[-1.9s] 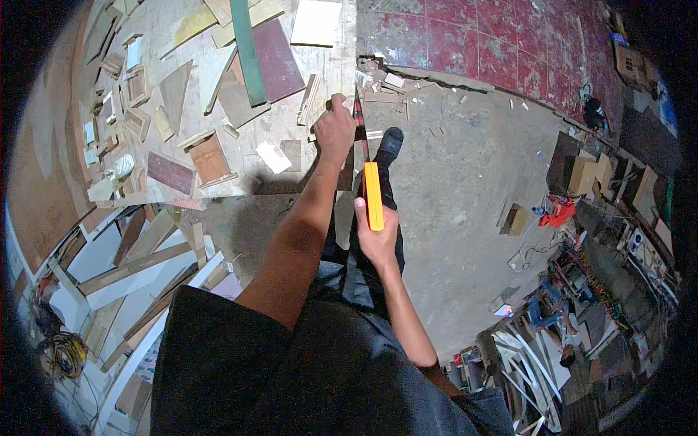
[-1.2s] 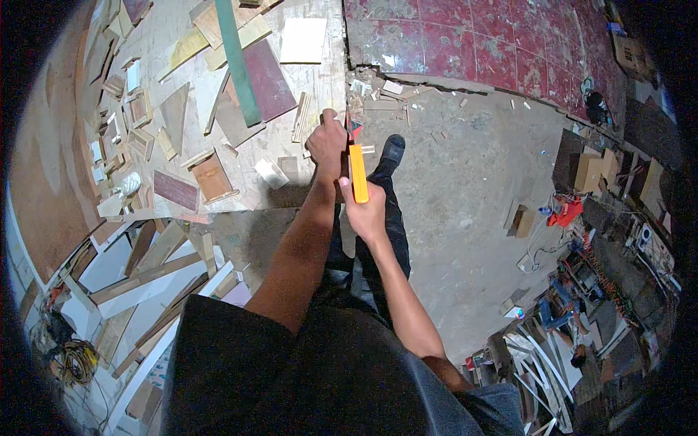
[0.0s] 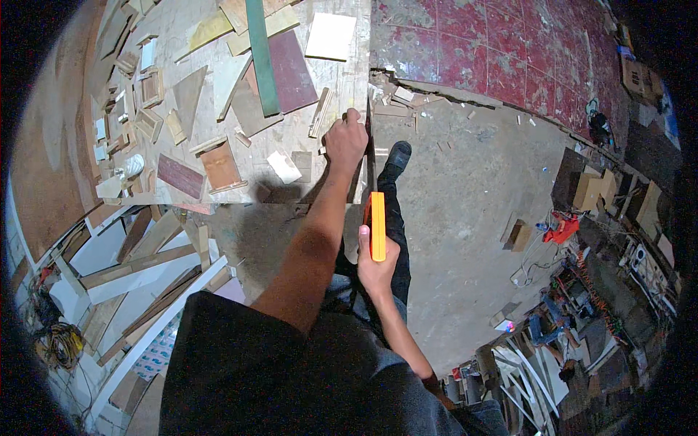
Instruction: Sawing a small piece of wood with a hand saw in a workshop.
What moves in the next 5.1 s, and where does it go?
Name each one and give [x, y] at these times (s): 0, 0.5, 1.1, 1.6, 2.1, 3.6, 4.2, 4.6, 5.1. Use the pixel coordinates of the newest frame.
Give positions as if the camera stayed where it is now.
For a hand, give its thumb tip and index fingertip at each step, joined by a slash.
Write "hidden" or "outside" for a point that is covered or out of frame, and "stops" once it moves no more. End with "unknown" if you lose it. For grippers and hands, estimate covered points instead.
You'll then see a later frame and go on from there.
hand saw with orange handle: [376, 193] [377, 208] [372, 201] [383, 180] [374, 163] [365, 204] [372, 195] [383, 190] [385, 178]
right hand: [363, 227]/[364, 249] [368, 245]/[370, 264] [353, 241]/[359, 265] [365, 217]/[375, 229] [358, 199]/[367, 213] [345, 242]/[354, 259] [353, 239]/[363, 257] [360, 236]/[374, 254] [371, 222]/[381, 238]

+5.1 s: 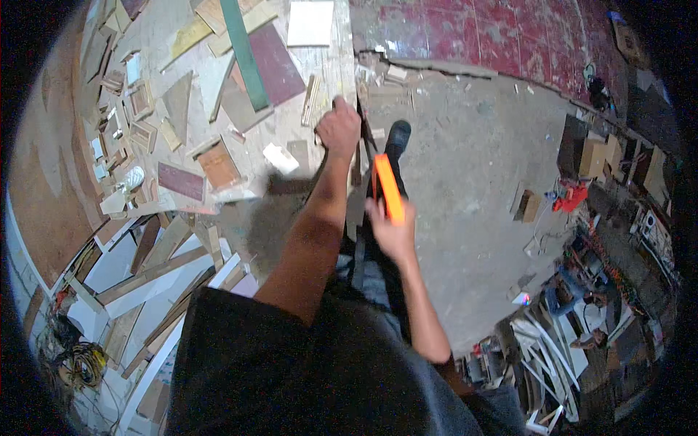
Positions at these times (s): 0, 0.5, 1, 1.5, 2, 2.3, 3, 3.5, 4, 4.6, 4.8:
hand saw with orange handle: [378, 158] [372, 157] [372, 169] [366, 171] [360, 167] [364, 147] [370, 178] [369, 192] [366, 164] [365, 186] [361, 178]
right hand: [369, 203]/[382, 218] [361, 206]/[377, 223] [356, 212]/[370, 227] [353, 213]/[363, 227] [356, 215]/[360, 222] [354, 185]/[357, 193] [360, 225]/[367, 233] [357, 237]/[367, 251] [354, 204]/[359, 219] [355, 226]/[361, 236] [346, 220]/[354, 230]

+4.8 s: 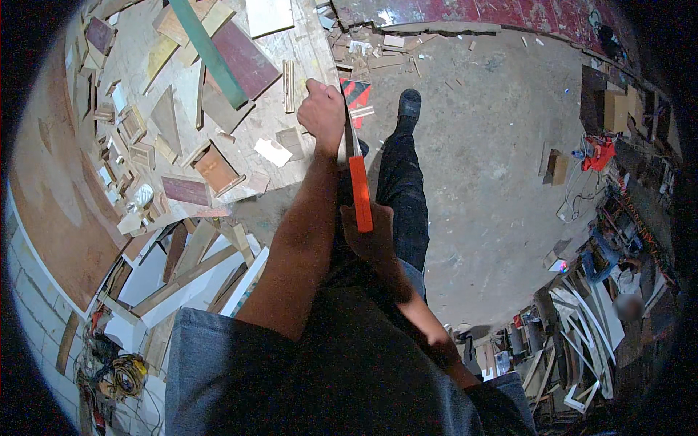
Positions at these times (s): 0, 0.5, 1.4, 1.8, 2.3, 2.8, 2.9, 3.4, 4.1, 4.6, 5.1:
hand saw with orange handle: [356, 159] [362, 147] [371, 144] [357, 121] [364, 156] [354, 94] [356, 81] [411, 59] [378, 77] [408, 98] [423, 105]
small plywood block: hidden hidden hidden hidden hidden hidden hidden hidden [367, 108] [399, 133] [423, 147]
left hand: [325, 86]/[319, 90] [326, 86]/[318, 89] [328, 88]/[323, 92] [328, 90]/[323, 92] [332, 90]/[325, 92] [331, 90]/[325, 93] [333, 88]/[326, 92] [333, 91]/[328, 93] [331, 92]/[326, 94] [325, 90]/[323, 94] [296, 101]/[292, 103]
right hand: [345, 207]/[356, 217] [357, 195]/[369, 208] [370, 196]/[385, 208] [351, 169]/[371, 179] [351, 201]/[364, 210] [345, 77]/[361, 100] [348, 52]/[362, 80] [386, 94]/[401, 97] [373, 108]/[381, 108] [408, 137]/[418, 134] [430, 147]/[438, 139]

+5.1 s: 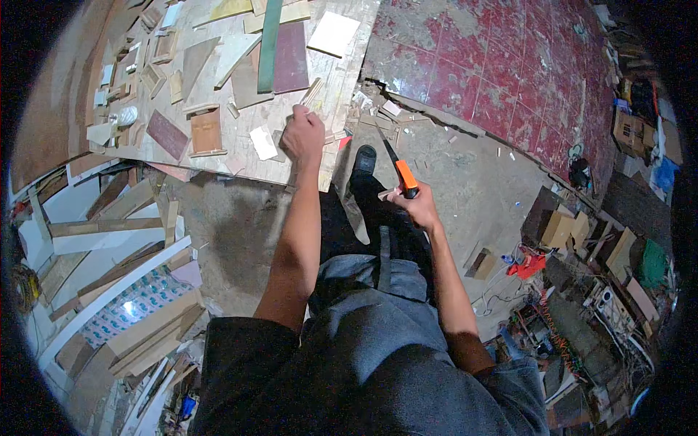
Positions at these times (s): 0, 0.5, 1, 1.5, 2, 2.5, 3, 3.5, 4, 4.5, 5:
hand saw with orange handle: [398, 163] [396, 159] [370, 144] [354, 136] [300, 215] [270, 234] [274, 236] [284, 239] [312, 243] [400, 210] [346, 155]
long plywood strip: [329, 137] [315, 139] stops
small plywood block: [384, 195] [378, 192] [357, 159] [328, 170] [219, 312] [193, 334] [199, 340] [214, 346] [244, 351] [340, 283] [313, 170]
small plywood block: hidden hidden [296, 162] [276, 187] [263, 258] [255, 280] [262, 288] [267, 293] [293, 279] [294, 176] [297, 173]
left hand: [305, 114]/[301, 113] [302, 153]/[298, 138] [294, 158]/[290, 142] [274, 193]/[276, 174] [264, 278]/[260, 236] [254, 297]/[249, 260] [263, 302]/[250, 274] [273, 309]/[258, 279] [292, 295]/[285, 265] [297, 182]/[296, 166] [302, 172]/[302, 158]
right hand: [389, 197]/[397, 194] [387, 190]/[393, 188] [354, 158]/[357, 159] [342, 158]/[351, 164] [286, 264]/[302, 253] [268, 285]/[282, 273] [271, 289]/[289, 275] [282, 288]/[302, 281] [322, 294]/[335, 282] [374, 252]/[384, 244] [325, 163]/[328, 169]

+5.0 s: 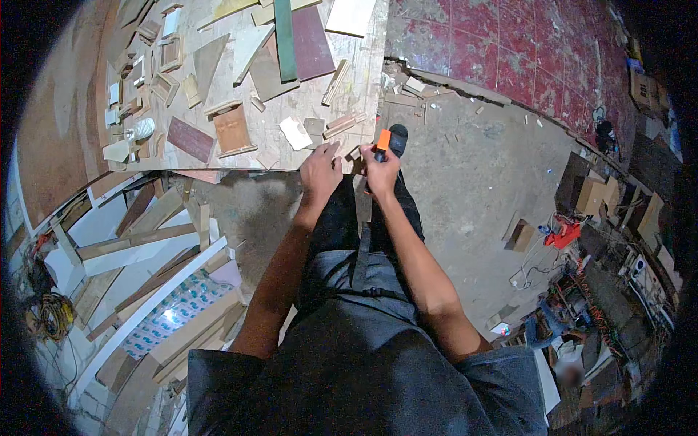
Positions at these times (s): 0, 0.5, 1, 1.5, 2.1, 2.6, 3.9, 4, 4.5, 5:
hand saw with orange handle: [384, 135] [387, 129] [417, 120] [405, 118] [391, 118] [386, 122] [396, 102] [395, 97] [422, 65] [411, 104]
long plywood strip: [345, 124] [346, 122] [371, 112] [372, 112] [368, 112] hidden hidden hidden [373, 104] [370, 111]
left hand: [340, 158]/[338, 143] [354, 132]/[352, 114] [370, 117]/[376, 103] [377, 118]/[382, 104] [374, 117]/[377, 105] [376, 86]/[374, 72] [370, 89]/[370, 80] stops
right hand: [364, 146]/[367, 151] [378, 140]/[381, 151] [403, 145]/[403, 157] [397, 149]/[393, 164] [379, 148]/[379, 166] [371, 152]/[373, 173] [389, 121]/[385, 132] [391, 116]/[387, 131] [441, 50]/[432, 71] [392, 117]/[398, 122]

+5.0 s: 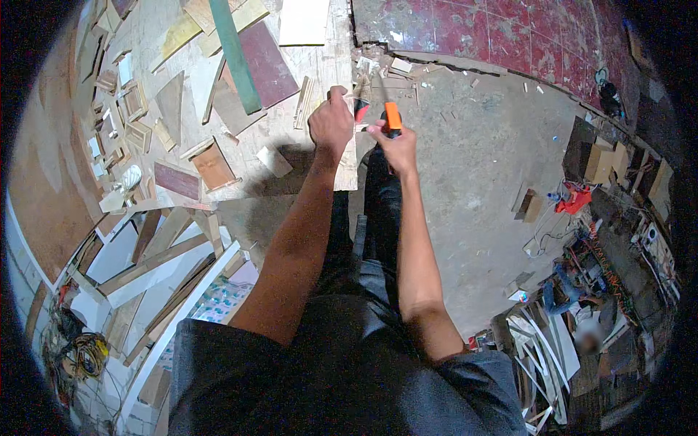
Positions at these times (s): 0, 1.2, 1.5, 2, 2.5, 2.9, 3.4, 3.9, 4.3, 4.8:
hand saw with orange handle: [389, 107] [415, 144] [422, 170] [410, 232] [428, 180] [387, 167] [375, 167] [372, 166] [368, 156] [372, 162]
long plywood strip: [345, 123] [330, 101] [326, 95] stops
short plywood offcut: [362, 128] [402, 169] [418, 203] [416, 270] [354, 139] [345, 134] stops
left hand: [340, 100]/[340, 92] [330, 63]/[330, 51] [363, 140]/[359, 117] [415, 294]/[421, 271] [355, 141]/[358, 131] [346, 132]/[345, 129] stops
right hand: [369, 126]/[378, 127] [410, 170]/[406, 170] [424, 202]/[417, 202] [428, 273]/[417, 256] [411, 193]/[411, 196] [390, 191]/[391, 198] [375, 203]/[375, 210] [371, 204]/[371, 211] [366, 180]/[366, 189] [371, 199]/[372, 204]

